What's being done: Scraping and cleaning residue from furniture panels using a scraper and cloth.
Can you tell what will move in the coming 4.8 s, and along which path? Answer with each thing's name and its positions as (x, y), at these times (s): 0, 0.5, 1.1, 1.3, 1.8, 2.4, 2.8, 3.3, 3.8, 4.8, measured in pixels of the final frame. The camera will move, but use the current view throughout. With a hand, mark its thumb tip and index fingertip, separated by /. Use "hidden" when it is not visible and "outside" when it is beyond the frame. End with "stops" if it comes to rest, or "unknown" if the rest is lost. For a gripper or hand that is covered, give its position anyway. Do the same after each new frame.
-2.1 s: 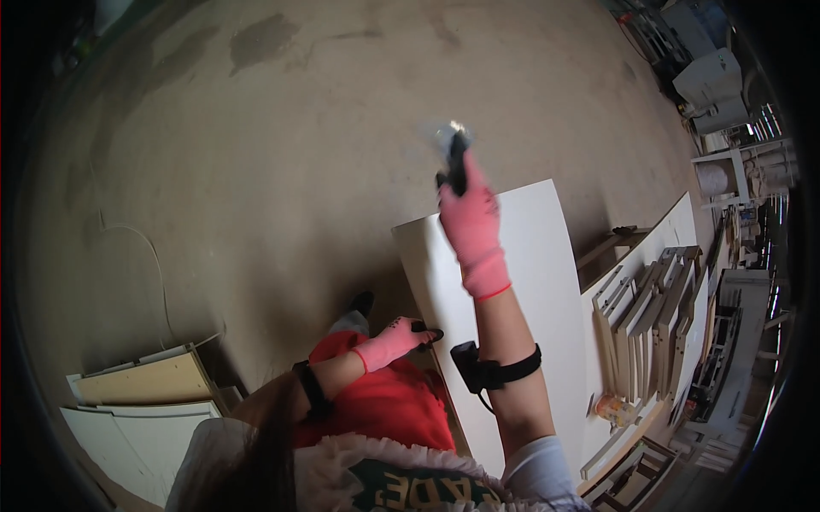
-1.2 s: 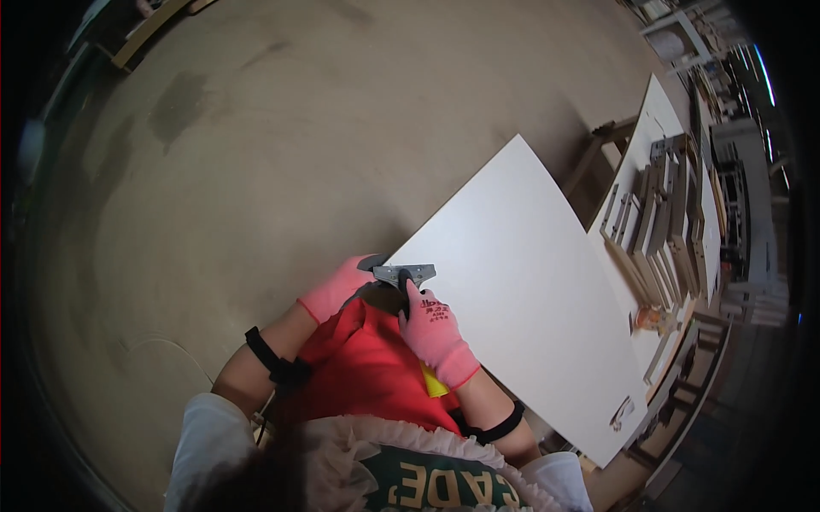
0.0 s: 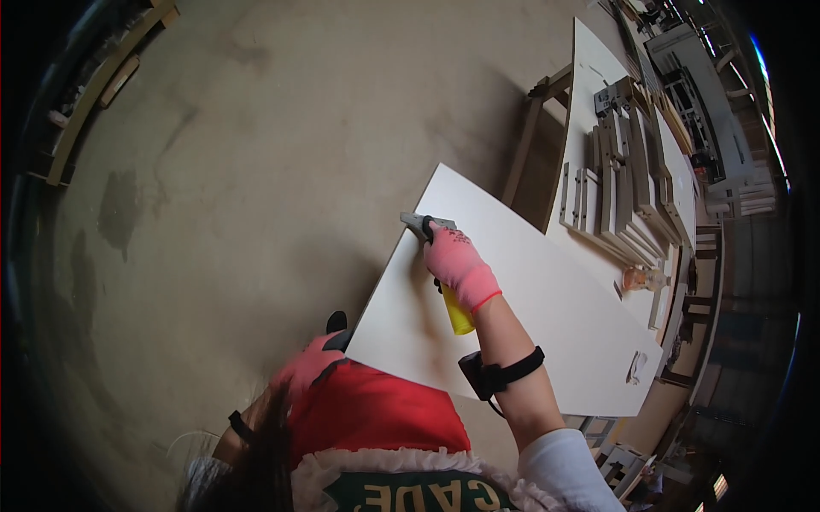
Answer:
yellow-handled scraper: (438, 256) (526, 233) (603, 312) (598, 300) (575, 265) (524, 213) (457, 134) (547, 175) (586, 359) (644, 294)
left hand: (347, 356)/(362, 338) (335, 297)/(339, 281) (330, 263)/(324, 257) (333, 262)/(327, 258) (366, 264)/(354, 258) (386, 264)/(383, 260) (390, 262)/(390, 258) (338, 259)/(342, 246) (498, 304)/(493, 286) (548, 290)/(557, 270)
right hand: (433, 242)/(432, 227) (524, 248)/(525, 220) (603, 321)/(599, 303) (597, 310)/(588, 294) (573, 276)/(559, 262) (526, 228)/(507, 213) (456, 144)/(438, 129) (536, 195)/(554, 169) (593, 346)/(601, 337) (628, 385)/(639, 371)

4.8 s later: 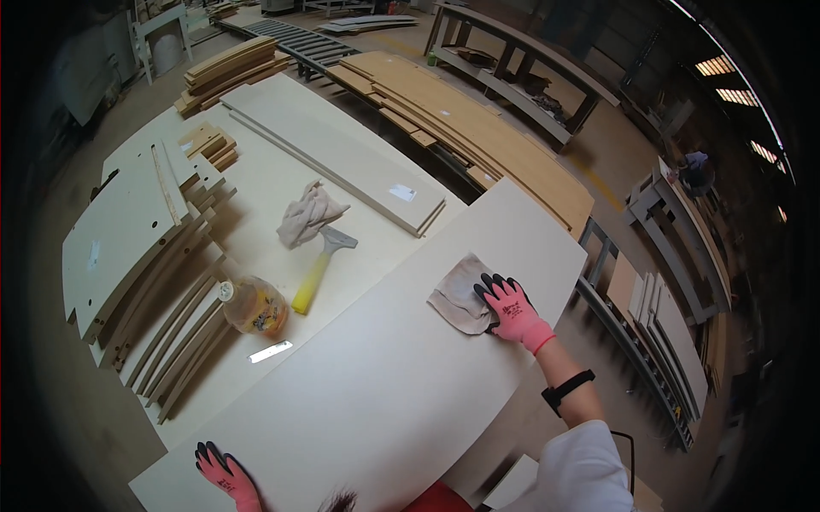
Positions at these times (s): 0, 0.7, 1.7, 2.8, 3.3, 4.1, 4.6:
grey wiping cloth: (464, 294) (298, 411) (323, 372) (342, 331) (305, 362) (297, 379) (326, 335)
left hand: (227, 459)/(206, 446) (243, 414)/(237, 402) (283, 385)/(275, 363) outside outside outside outside
right hand: (491, 318)/(477, 287) (321, 431)/(303, 397) (338, 394)/(333, 364) (335, 374)/(332, 342) (303, 401)/(305, 372) (299, 416)/(301, 389) (329, 371)/(323, 339)

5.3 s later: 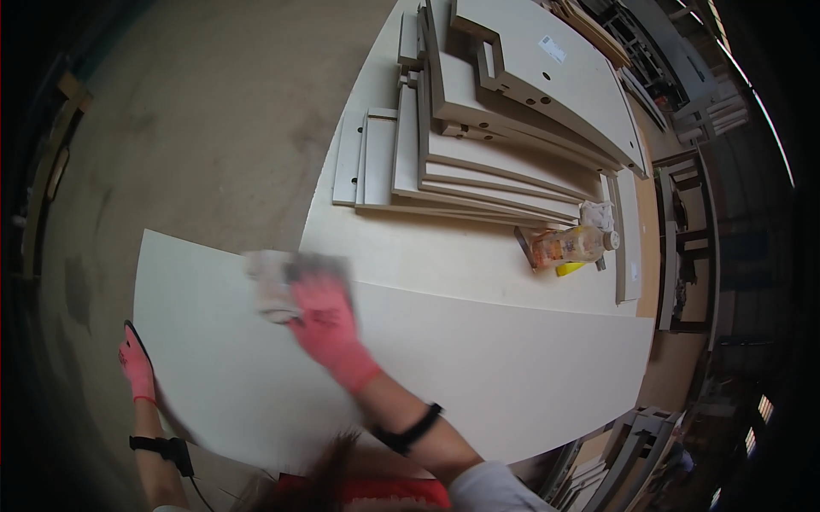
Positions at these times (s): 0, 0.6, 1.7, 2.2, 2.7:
grey wiping cloth: (292, 284) (319, 291) (268, 273) (175, 253) (566, 325)
left hand: (131, 329)/(129, 338) (129, 324)/(130, 333) (141, 326)/(151, 341) (145, 323)/(153, 338) (361, 326)/(360, 288)
right hand: (292, 317)/(295, 280) (307, 330)/(319, 290) (275, 316)/(276, 271) (175, 287)/(179, 248) (552, 347)/(574, 339)

